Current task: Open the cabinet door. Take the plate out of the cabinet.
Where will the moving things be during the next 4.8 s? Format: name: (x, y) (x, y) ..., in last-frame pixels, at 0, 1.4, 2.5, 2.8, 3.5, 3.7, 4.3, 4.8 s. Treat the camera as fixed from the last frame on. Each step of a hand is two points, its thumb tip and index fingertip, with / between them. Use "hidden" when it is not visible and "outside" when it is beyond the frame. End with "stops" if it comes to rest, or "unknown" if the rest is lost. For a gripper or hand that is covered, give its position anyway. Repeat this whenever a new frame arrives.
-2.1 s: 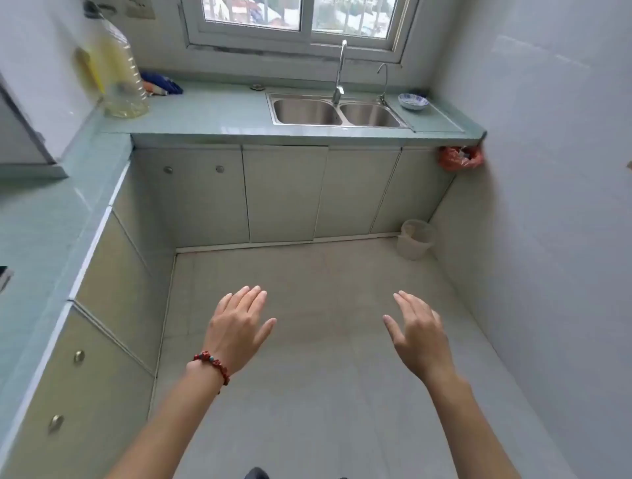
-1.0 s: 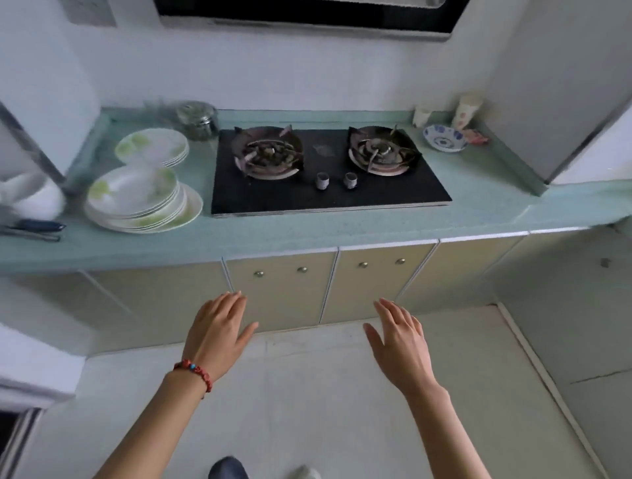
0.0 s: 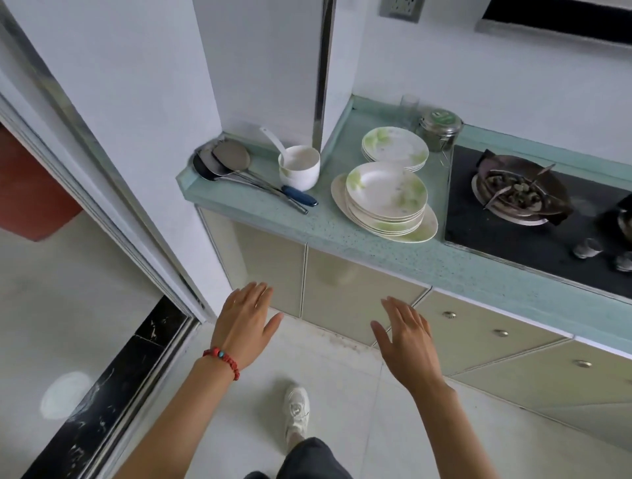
left-hinged cabinet door: (263, 265) (273, 253) (210, 274) (202, 275) (178, 271) stops
right-hinged cabinet door: (354, 296) (359, 299) (383, 341) (389, 352) (431, 383) stops
left hand: (277, 314)/(266, 292) (294, 245)/(293, 232) (203, 301)/(197, 304) (176, 303)/(173, 301) (178, 322)/(180, 310) (198, 334)/(199, 321) (263, 319)/(256, 309) (295, 304)/(295, 290)
right hand: (375, 322)/(384, 300) (314, 251)/(320, 245) (325, 338)/(323, 346) (345, 368)/(341, 379) (297, 385)/(313, 383) (288, 370)/(309, 362) (330, 352)/(344, 343) (341, 318)/(352, 312)

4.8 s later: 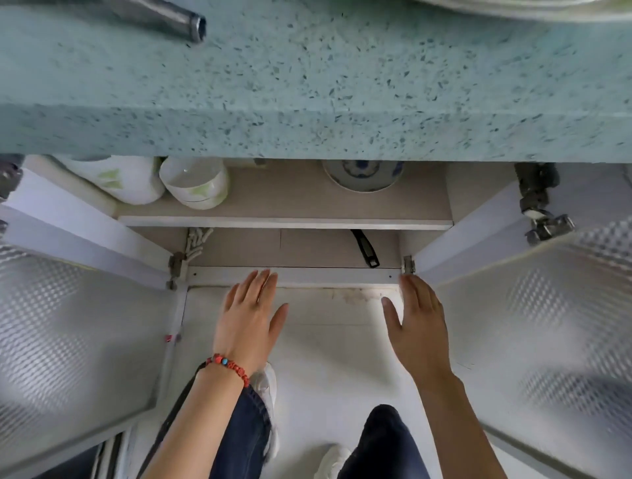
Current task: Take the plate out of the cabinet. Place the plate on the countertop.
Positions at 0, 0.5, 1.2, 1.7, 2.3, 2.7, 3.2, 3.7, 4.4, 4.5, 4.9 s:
blue-and-white floral plate: (362, 171) (362, 171) (357, 170) (358, 169) (355, 187) (369, 240) (557, 408) hidden hidden hidden hidden
left hand: (284, 306)/(271, 276) (302, 246)/(291, 222) (325, 156)/(315, 154) (323, 163)/(328, 164) (320, 179)/(324, 168) (310, 243)/(313, 215) (334, 374)/(355, 319) unknown
right hand: (387, 301)/(402, 280) (383, 248)/(395, 230) (401, 164)/(401, 168) (401, 168)/(398, 172) (404, 194)/(397, 190) (421, 259)/(413, 249) (566, 414)/(553, 387) unknown

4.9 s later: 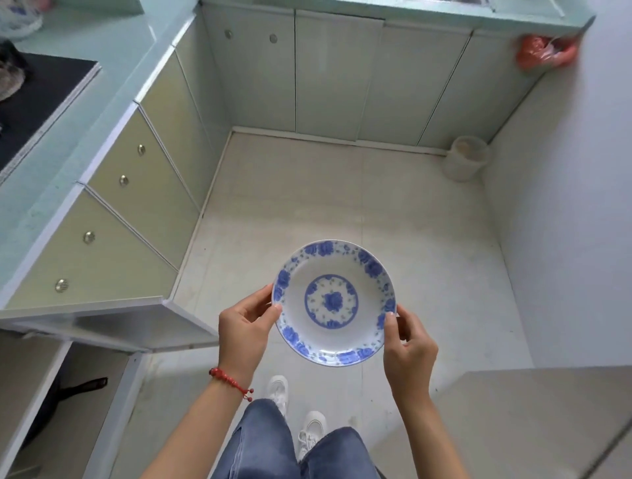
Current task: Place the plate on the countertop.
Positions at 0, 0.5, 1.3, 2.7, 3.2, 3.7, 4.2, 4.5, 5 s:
blue-and-white floral plate: (334, 302) (364, 167) (399, 47) outside outside outside (121, 8) (118, 26) (104, 30)
left hand: (278, 305)/(278, 280) (322, 166)/(322, 149) (370, 52)/(367, 39) (269, 5)/outside (211, 4)/outside outside (115, 22)/(100, 16) (111, 39)/(99, 37) (98, 43)/(83, 38)
right hand: (389, 314)/(384, 301) (408, 180)/(404, 172) (431, 50)/(428, 44) outside outside outside outside (131, 15)/(128, 17) (118, 19)/(115, 20)

